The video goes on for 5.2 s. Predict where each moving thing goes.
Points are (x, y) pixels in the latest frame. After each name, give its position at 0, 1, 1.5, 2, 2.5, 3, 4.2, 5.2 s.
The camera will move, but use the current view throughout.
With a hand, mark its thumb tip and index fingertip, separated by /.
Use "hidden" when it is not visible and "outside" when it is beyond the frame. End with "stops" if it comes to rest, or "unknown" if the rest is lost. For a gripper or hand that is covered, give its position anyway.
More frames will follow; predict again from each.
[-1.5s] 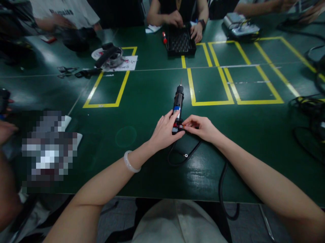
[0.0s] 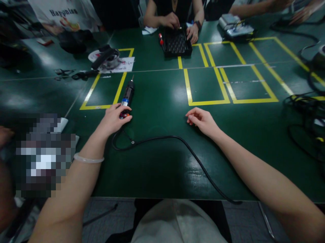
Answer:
black and blue corded electric screwdriver: (125, 101) (94, 94) (98, 96) (147, 106) (175, 108) stops
left hand: (131, 117)/(131, 110) (105, 104)/(91, 96) (104, 105)/(97, 100) (153, 119)/(149, 108) (178, 126)/(175, 110) (181, 128)/(180, 114) (179, 126)/(179, 124) (180, 130)/(178, 112)
right hand: (188, 117)/(187, 117) (182, 123)/(182, 124) (182, 120)/(181, 122) (181, 120)/(180, 121) (179, 127)/(174, 123) (180, 120)/(184, 123) (181, 119)/(184, 122) (180, 129)/(180, 127)

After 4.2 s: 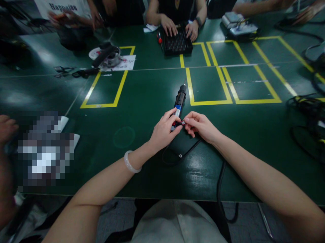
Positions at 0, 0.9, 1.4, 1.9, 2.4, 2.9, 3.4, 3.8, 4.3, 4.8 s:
black and blue corded electric screwdriver: (178, 107) (178, 107) (177, 108) (177, 107) (177, 107) (147, 106) (116, 101) (94, 97) (93, 97) (110, 101)
left hand: (181, 126)/(181, 124) (181, 130)/(180, 112) (181, 130)/(180, 112) (182, 131)/(182, 115) (180, 127)/(181, 119) (149, 124)/(151, 117) unknown
right hand: (183, 119)/(186, 122) (182, 129)/(182, 127) (182, 129)/(184, 126) (182, 128)/(182, 126) (185, 126)/(182, 121) (188, 118)/(187, 119) (187, 120)/(186, 121) stops

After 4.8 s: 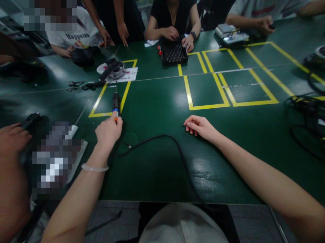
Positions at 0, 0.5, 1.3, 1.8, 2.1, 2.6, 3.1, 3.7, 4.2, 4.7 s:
black and blue corded electric screwdriver: (116, 110) (162, 115) (175, 116) (176, 116) (176, 116) (175, 116) (175, 116) (175, 116) (175, 116) (172, 116)
left hand: (121, 118)/(116, 113) (168, 129)/(164, 117) (182, 135)/(176, 119) (181, 136)/(176, 120) (181, 136)/(177, 119) (181, 136)/(177, 120) (182, 137)/(176, 120) (182, 137)/(176, 120) (182, 134)/(181, 125) (175, 134)/(174, 125)
right hand: (185, 125)/(185, 125) (182, 129)/(179, 128) (180, 133)/(180, 134) (180, 126)/(187, 130) (180, 126)/(187, 130) (181, 128)/(184, 130) (181, 135)/(182, 133) (180, 135)/(182, 131) (185, 134)/(181, 129) (190, 124)/(189, 120)

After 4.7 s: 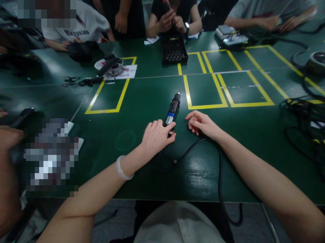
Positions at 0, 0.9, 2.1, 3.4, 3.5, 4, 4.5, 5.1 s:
black and blue corded electric screwdriver: (171, 115) (104, 101) (129, 106) (177, 114) stops
left hand: (173, 133)/(173, 124) (112, 112)/(108, 106) (134, 117)/(126, 110) (180, 136)/(177, 118) stops
right hand: (189, 123)/(187, 119) (187, 122)/(187, 122) (187, 121)/(186, 121) (181, 126)/(185, 128) (181, 125)/(186, 128) (181, 125)/(185, 128) (181, 126)/(183, 126) (181, 134)/(182, 128)

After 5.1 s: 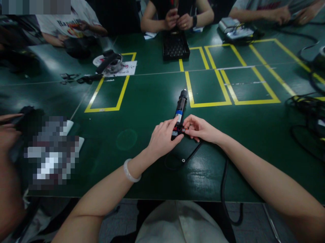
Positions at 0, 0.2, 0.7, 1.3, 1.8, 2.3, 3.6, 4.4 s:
black and blue corded electric screwdriver: (179, 112) (179, 112) (180, 112) (180, 112) (179, 112) (179, 112) (96, 99) (96, 99)
left hand: (182, 135)/(180, 117) (183, 135)/(180, 116) (182, 134)/(179, 117) (184, 135)/(179, 117) (183, 132)/(182, 117) (181, 133)/(182, 118) (106, 110)/(99, 102) (105, 107)/(94, 104)
right hand: (184, 133)/(185, 127) (184, 133)/(186, 128) (182, 133)/(186, 130) (183, 130)/(185, 128) (186, 122)/(187, 124) (191, 117)/(191, 118) (191, 118)/(190, 121) (189, 119)/(189, 122)

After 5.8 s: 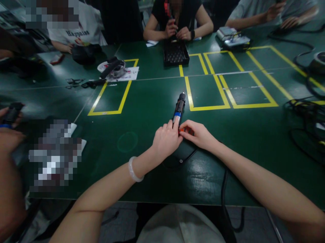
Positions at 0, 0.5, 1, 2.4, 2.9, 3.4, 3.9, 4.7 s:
black and blue corded electric screwdriver: (177, 114) (177, 114) (177, 114) (177, 114) (177, 114) (177, 114) (161, 113) (95, 104)
left hand: (181, 134)/(179, 117) (180, 135)/(178, 119) (180, 135)/(179, 121) (179, 135)/(178, 121) (180, 135)/(176, 119) (184, 133)/(183, 121) (163, 131)/(165, 123) (106, 113)/(102, 108)
right hand: (180, 133)/(179, 132) (182, 126)/(185, 128) (182, 127)/(184, 127) (183, 133)/(183, 133) (180, 133)/(182, 132) (184, 129)/(181, 131) (190, 122)/(188, 123) (189, 123)/(188, 124)

